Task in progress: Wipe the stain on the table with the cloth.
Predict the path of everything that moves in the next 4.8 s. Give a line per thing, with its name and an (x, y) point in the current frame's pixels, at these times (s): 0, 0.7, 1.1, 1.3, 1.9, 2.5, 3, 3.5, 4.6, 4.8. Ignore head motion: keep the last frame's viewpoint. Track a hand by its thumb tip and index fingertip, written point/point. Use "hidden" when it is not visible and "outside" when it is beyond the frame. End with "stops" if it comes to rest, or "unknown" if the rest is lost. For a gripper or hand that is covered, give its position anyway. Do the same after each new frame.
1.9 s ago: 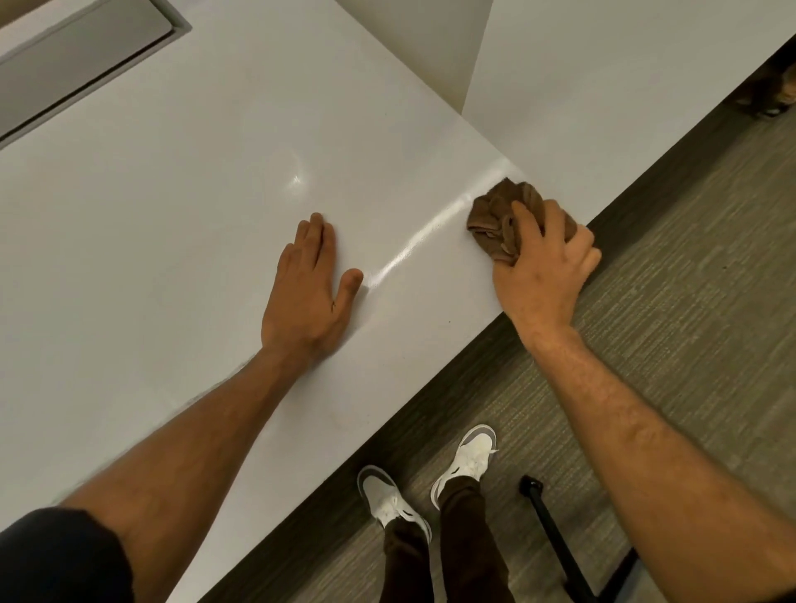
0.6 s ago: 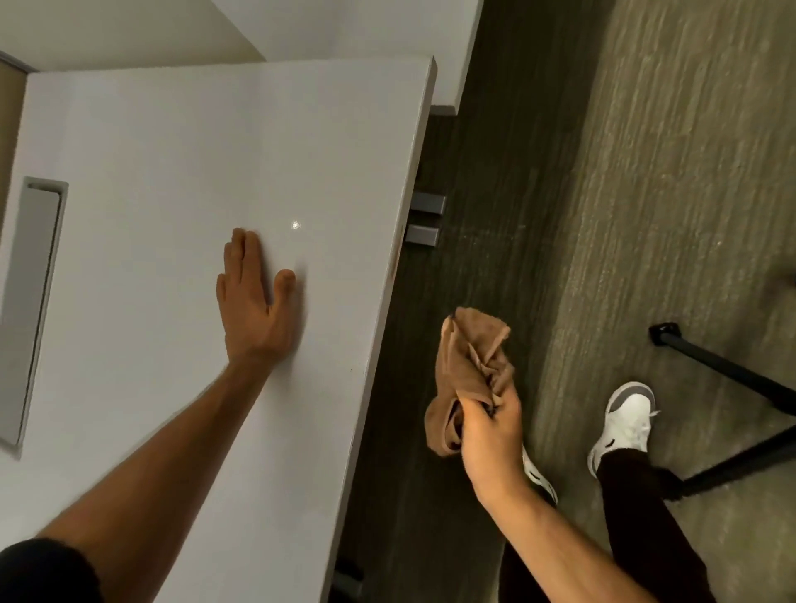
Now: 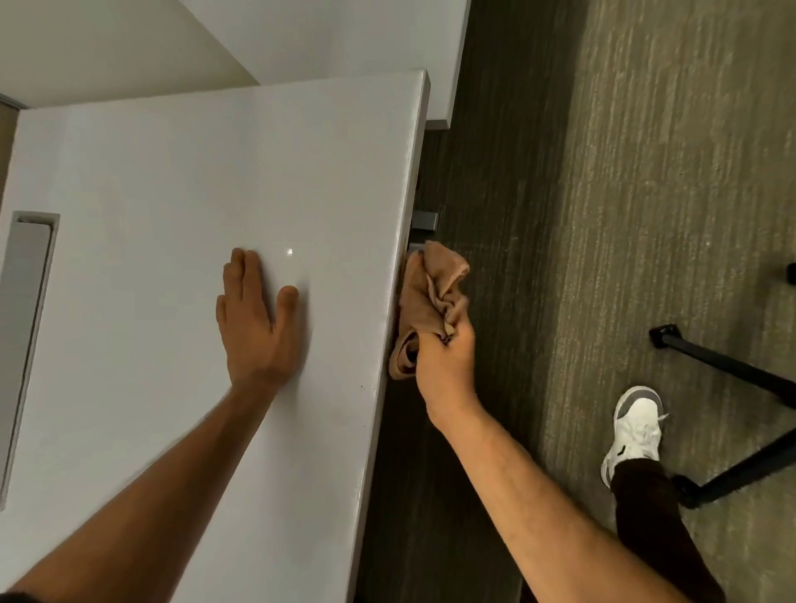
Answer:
brown cloth: (429, 302) (427, 345) (417, 244) (404, 307) (437, 252) (412, 309) (391, 191) (464, 175) (411, 328) (467, 287)
left hand: (279, 288)/(242, 255) (281, 288)/(244, 255) (286, 288)/(245, 253) (289, 288)/(244, 252) (289, 288)/(243, 251) (291, 287)/(246, 251) (364, 162)/(322, 116) (363, 156)/(322, 116) stops
right hand: (411, 312)/(417, 281) (418, 341)/(427, 298) (400, 263)/(415, 221) (388, 332)/(401, 287) (417, 254)/(427, 217) (412, 336)/(422, 271) (385, 231)/(402, 165) (456, 181)/(468, 134) (399, 340)/(400, 293) (470, 281)/(461, 238)

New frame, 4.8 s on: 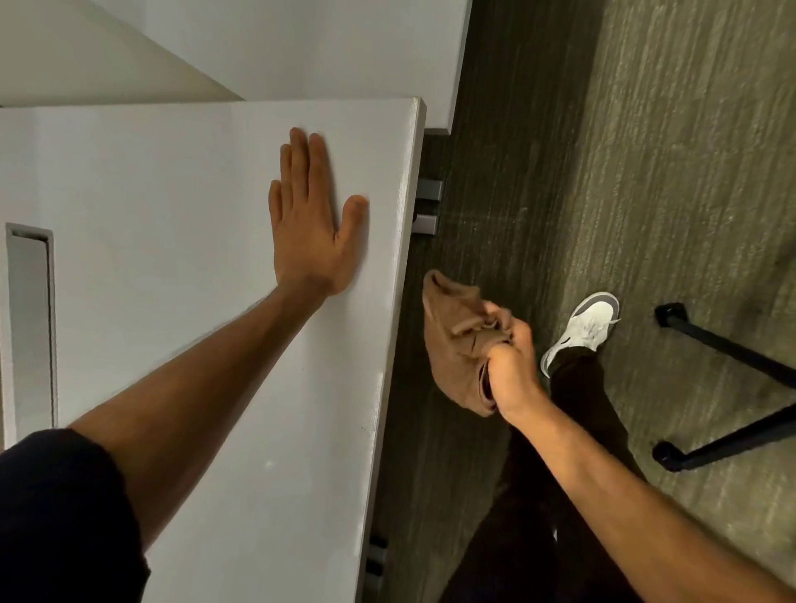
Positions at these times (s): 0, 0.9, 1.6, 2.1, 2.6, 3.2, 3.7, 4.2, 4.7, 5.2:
brown cloth: (461, 341) (395, 399) (424, 139) (425, 53) (270, 93) (430, 119) (310, 73) (290, 110) (377, 113) (415, 60)
left hand: (354, 190)/(309, 140) (355, 191)/(308, 139) (355, 188)/(310, 136) (326, 158)/(258, 143) (325, 157)/(263, 152) (325, 158)/(264, 152) (327, 164)/(265, 157) (328, 164)/(266, 158) (328, 165)/(263, 150) (327, 160)/(258, 143)
right hand: (466, 329)/(456, 295) (369, 412)/(405, 356) (402, 167)/(421, 98) (413, 37)/(400, 29) (269, 83)/(251, 96) (428, 100)/(399, 105) (288, 69)/(276, 86) (285, 115)/(278, 108) (368, 118)/(364, 112) (406, 72)/(390, 52)

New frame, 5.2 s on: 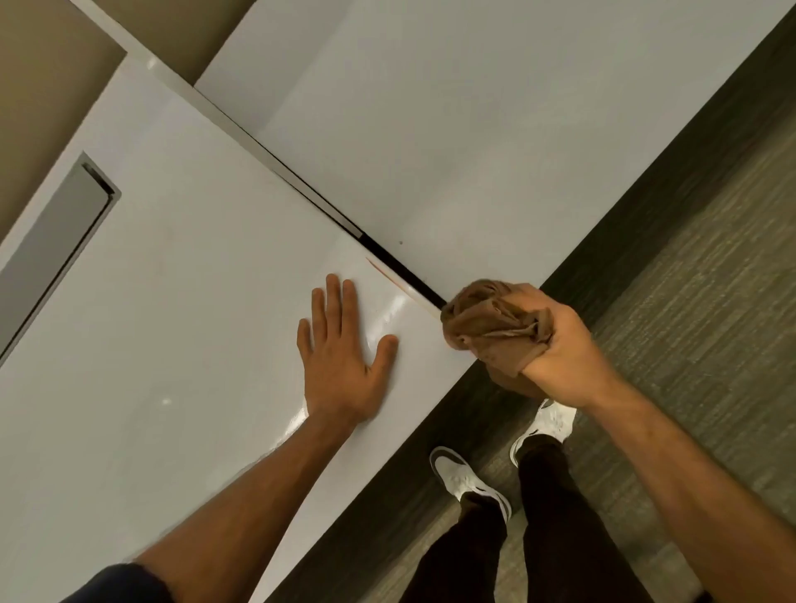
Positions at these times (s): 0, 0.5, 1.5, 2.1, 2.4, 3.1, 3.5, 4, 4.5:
brown cloth: (495, 331) (335, 261) (535, 370) (440, 449) (468, 329) (388, 342) (376, 306) (262, 438) (354, 348)
left hand: (387, 328)/(343, 281) (387, 327)/(342, 282) (362, 333)/(332, 287) (361, 336)/(331, 288) (363, 330)/(332, 287) (241, 428)/(208, 387) (238, 442)/(200, 406) (214, 450)/(204, 407) (171, 539)/(156, 496)
right hand: (484, 337)/(481, 305) (340, 274)/(326, 255) (525, 351)/(512, 338) (439, 416)/(446, 396) (450, 329)/(475, 289) (382, 335)/(398, 269) (353, 339)/(390, 276) (291, 475)/(259, 423) (380, 383)/(349, 321)

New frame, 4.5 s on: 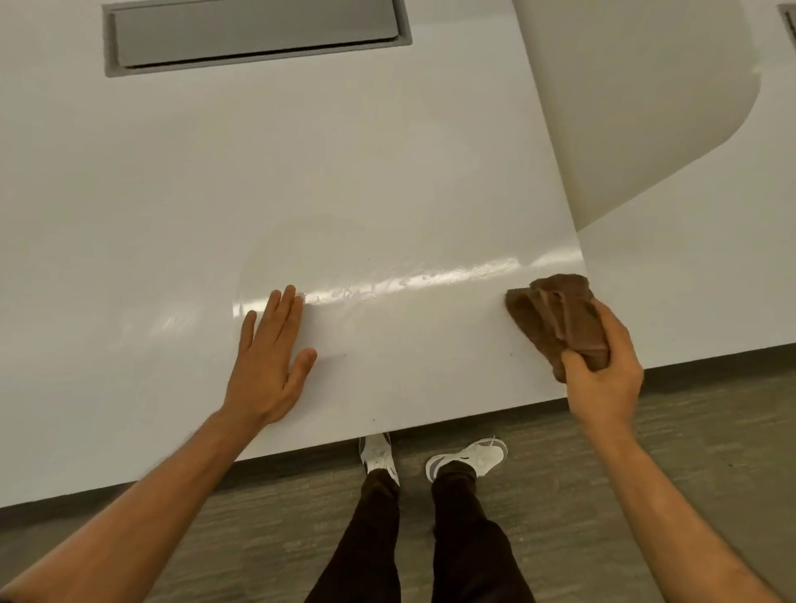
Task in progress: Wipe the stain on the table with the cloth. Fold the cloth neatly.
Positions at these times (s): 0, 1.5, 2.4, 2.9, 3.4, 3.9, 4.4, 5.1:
brown cloth: (562, 321) (566, 294) (395, 426) (513, 374) (661, 380) (685, 580) (538, 501) (193, 341)
left hand: (306, 346)/(290, 301) (285, 370)/(258, 322) (308, 384)/(285, 329) (512, 386)/(471, 274) (567, 278)/(641, 269) unknown
right hand: (555, 356)/(587, 303) (554, 324)/(577, 287) (416, 436)/(401, 405) (565, 416)/(536, 307) (691, 403)/outside (794, 390)/outside unknown

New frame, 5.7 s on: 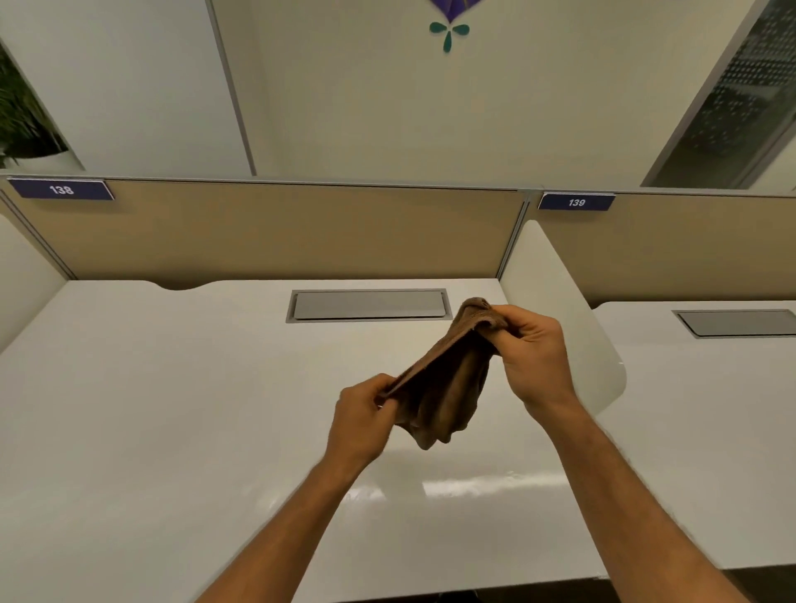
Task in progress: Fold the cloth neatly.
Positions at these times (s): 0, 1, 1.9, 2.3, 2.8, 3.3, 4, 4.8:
brown cloth: (445, 379) (428, 397) (433, 364) (456, 356) (428, 411) (420, 393) (416, 424) (439, 399)
left hand: (400, 388)/(412, 385) (375, 322)/(390, 320) (386, 263)/(403, 266) (449, 376)/(443, 384) (440, 368)/(434, 347) (416, 363)/(410, 348) (403, 369)/(405, 354) (400, 360)/(400, 368)
right hand: (481, 317)/(475, 305) (479, 383)/(480, 390) (463, 359)/(458, 340) (471, 269)/(466, 253) (504, 328)/(458, 338) (453, 381)/(443, 373) (450, 405)/(440, 417) (495, 381)/(491, 378)

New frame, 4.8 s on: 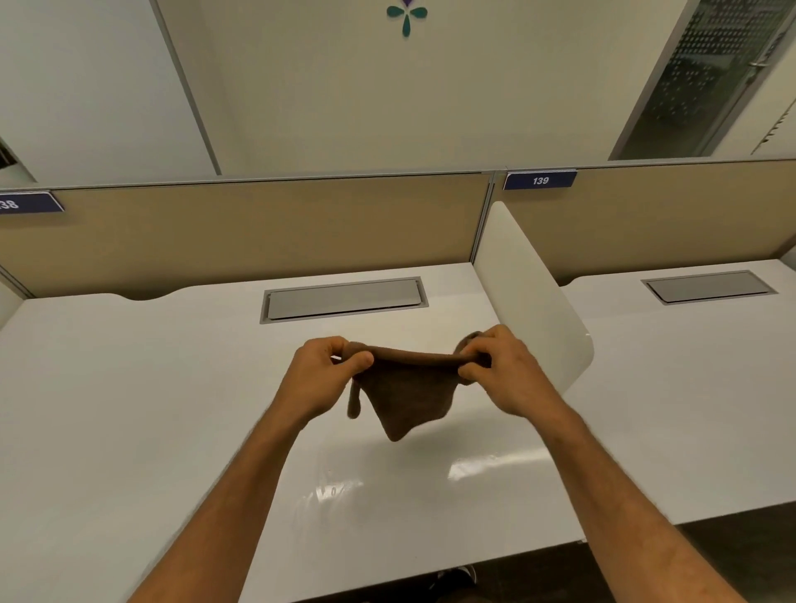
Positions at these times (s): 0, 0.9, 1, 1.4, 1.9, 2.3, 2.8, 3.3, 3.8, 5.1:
brown cloth: (408, 385) (430, 422) (425, 427) (431, 411) (413, 425) (428, 402) (390, 380) (329, 373) (274, 392) (319, 365)
left hand: (366, 350)/(366, 358) (409, 358)/(425, 364) (395, 363)/(413, 367) (405, 398)/(406, 378) (391, 415)/(379, 409) (393, 399)/(392, 392) (388, 334)/(396, 336) (307, 325)/(314, 338) (252, 331)/(285, 335) (141, 329)/(180, 321)
right hand: (462, 363)/(457, 360) (504, 364)/(461, 376) (483, 387)/(456, 392) (480, 387)/(501, 359) (472, 403)/(466, 412) (468, 367)/(455, 369) (409, 393)/(405, 387) (373, 413)/(380, 403) (325, 450)/(326, 430) (465, 344)/(477, 345)

